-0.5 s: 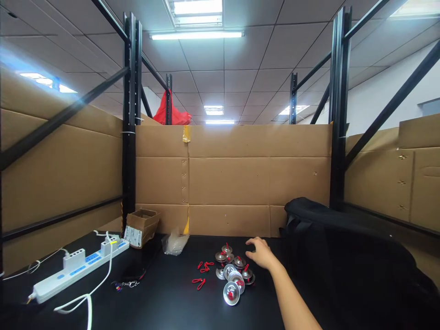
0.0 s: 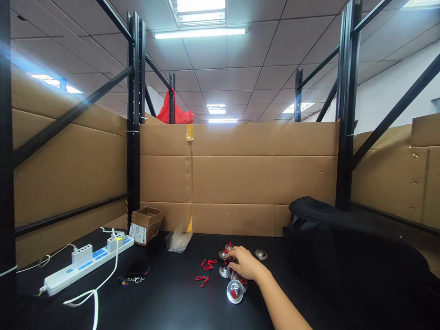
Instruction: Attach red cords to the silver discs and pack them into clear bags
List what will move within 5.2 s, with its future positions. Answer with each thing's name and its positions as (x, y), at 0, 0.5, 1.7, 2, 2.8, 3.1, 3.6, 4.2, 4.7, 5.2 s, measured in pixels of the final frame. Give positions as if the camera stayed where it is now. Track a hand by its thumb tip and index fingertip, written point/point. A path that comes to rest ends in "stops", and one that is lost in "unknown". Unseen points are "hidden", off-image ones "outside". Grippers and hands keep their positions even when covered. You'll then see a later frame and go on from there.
silver disc: hidden hidden (225, 239) (224, 243) (243, 233) (260, 250) (262, 250) hidden hidden hidden
silver disc: hidden hidden hidden hidden hidden hidden hidden hidden (228, 259) (228, 242)
red cord loop: hidden hidden (229, 236) (228, 242) (216, 248) (210, 261) hidden hidden hidden hidden
right hand: (232, 266)/(224, 260) (229, 269)/(227, 264) (228, 236)/(226, 233) (223, 243)/(222, 236) (241, 237)/(244, 227) (262, 252)/(261, 248) (258, 255)/(259, 252) unknown

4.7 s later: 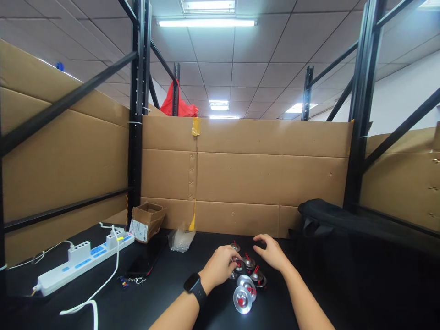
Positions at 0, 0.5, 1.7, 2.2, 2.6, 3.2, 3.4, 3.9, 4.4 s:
silver disc: (235, 262) (236, 244) (267, 255) (264, 255) hidden hidden hidden hidden hidden
silver disc: (230, 256) (230, 256) (230, 256) (230, 256) (230, 260) (235, 251) (235, 250) (235, 245) (266, 253)
red cord loop: hidden (235, 244) (210, 267) hidden hidden hidden hidden hidden hidden
red cord loop: hidden hidden (232, 254) (232, 254) (233, 251) (234, 248) (237, 244) (240, 246) (216, 263)
left hand: (235, 264)/(242, 261) (233, 244)/(232, 236) (204, 267)/(207, 264) (226, 266)/(230, 261) (229, 260)/(232, 261) (233, 250)/(234, 239) (235, 246)/(235, 240) (237, 243)/(234, 247) (209, 266)/(213, 261)
right hand: (254, 247)/(253, 241) (237, 243)/(232, 245) (267, 260)/(267, 252) (264, 251)/(264, 245) (258, 252)/(257, 246) (233, 260)/(230, 248) (234, 262)/(231, 247) (233, 251)/(232, 240) (268, 259)/(264, 249)

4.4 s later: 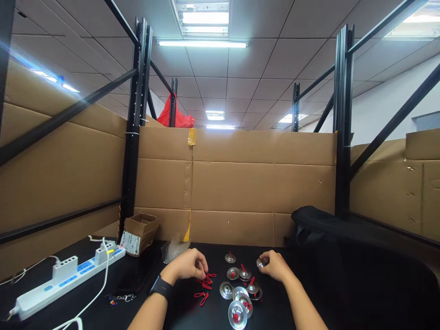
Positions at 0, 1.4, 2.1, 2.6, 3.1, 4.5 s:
silver disc: (237, 314) (228, 255) (230, 246) (255, 251) (262, 263) hidden
silver disc: (245, 305) (245, 305) (245, 305) (245, 305) (245, 305) (242, 294)
red cord loop: (236, 317) (227, 253) (235, 245) (213, 262) hidden hidden
left hand: (203, 279)/(207, 273) (227, 249)/(223, 250) (225, 249)/(229, 250) (211, 261)/(216, 263) (225, 293)/(232, 279) (246, 291)/(251, 292)
right hand: (263, 269)/(260, 259) (234, 250)/(225, 252) (228, 253)/(232, 240) (253, 257)/(250, 249) (263, 269)/(259, 260) (245, 251)/(242, 249)

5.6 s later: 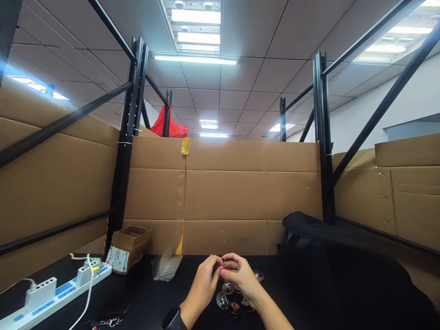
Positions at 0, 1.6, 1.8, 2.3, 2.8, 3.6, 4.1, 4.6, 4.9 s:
silver disc: (223, 269) (257, 270) (256, 271) hidden hidden hidden hidden hidden hidden
silver disc: hidden hidden hidden hidden (224, 262) (223, 265) (243, 260) (256, 274) (256, 274)
red cord loop: hidden hidden hidden hidden hidden (223, 268) (210, 279) (204, 297) hidden
right hand: (222, 274)/(224, 261) (257, 276)/(254, 268) (256, 276)/(253, 267) (249, 267)/(247, 260) (227, 265)/(225, 258) (223, 272)/(222, 261) (243, 267)/(239, 257) (260, 277)/(257, 271) (257, 276)/(255, 271)

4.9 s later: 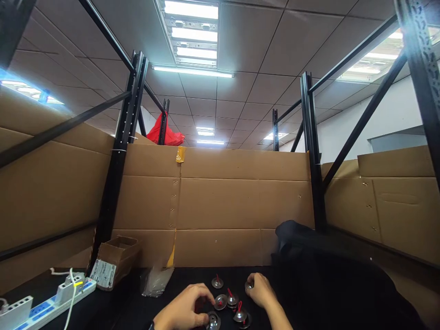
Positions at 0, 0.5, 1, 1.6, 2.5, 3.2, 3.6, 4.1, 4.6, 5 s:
silver disc: (213, 321) (213, 319) (215, 319) (216, 318) (216, 322) (210, 284) (209, 283) (250, 283) stops
silver disc: (221, 302) (221, 302) (221, 302) (221, 302) (221, 302) (221, 302) (221, 302) (221, 302) (221, 300) (220, 313)
left hand: (203, 323)/(213, 307) (215, 327)/(221, 317) unknown
right hand: (250, 288)/(248, 283) (250, 287)/(247, 281) (251, 289)/(247, 279) (249, 288)/(246, 278) (249, 290)/(245, 279) (219, 303)/(211, 277) (215, 295)/(208, 279) (251, 284)/(251, 278) (250, 287)/(249, 283) (244, 280)/(241, 266)

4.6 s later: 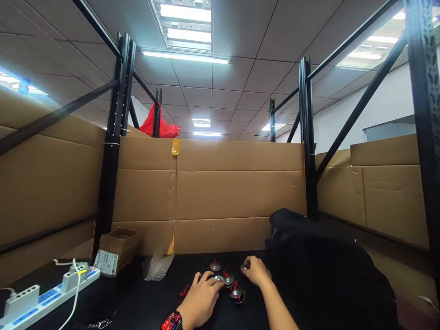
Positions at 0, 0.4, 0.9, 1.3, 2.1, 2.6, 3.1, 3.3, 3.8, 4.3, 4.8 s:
silver disc: (219, 280) (218, 291) (214, 271) (212, 266) (246, 267) stops
silver disc: (228, 280) (228, 280) (228, 280) (228, 280) (228, 280) (228, 280) (228, 280) (228, 280) (226, 278) (227, 264) (212, 266)
red cord loop: hidden hidden (213, 271) (211, 266) (194, 294) hidden hidden hidden hidden hidden hidden
red cord loop: hidden hidden hidden hidden (226, 273) (226, 273) (226, 273) (226, 273) (227, 275) (220, 271) (213, 266)
left hand: (216, 295)/(227, 287) (217, 293)/(219, 293) (208, 277)/(213, 274) (209, 265)/(209, 265) (189, 290)/(197, 291) (198, 282)/(202, 281) (199, 283)/(204, 283) (199, 284)/(203, 284) (200, 284)/(205, 284) (203, 283)/(208, 282) (211, 265)/(212, 269)
right hand: (245, 268)/(245, 265) (240, 263)/(237, 251) (218, 284)/(210, 267) (212, 278)/(208, 265) (245, 271)/(245, 260) (245, 270)/(242, 267) (247, 271)/(243, 265) (248, 270)/(244, 265) (227, 288)/(224, 277) (224, 263)/(224, 264) (210, 263)/(214, 264)

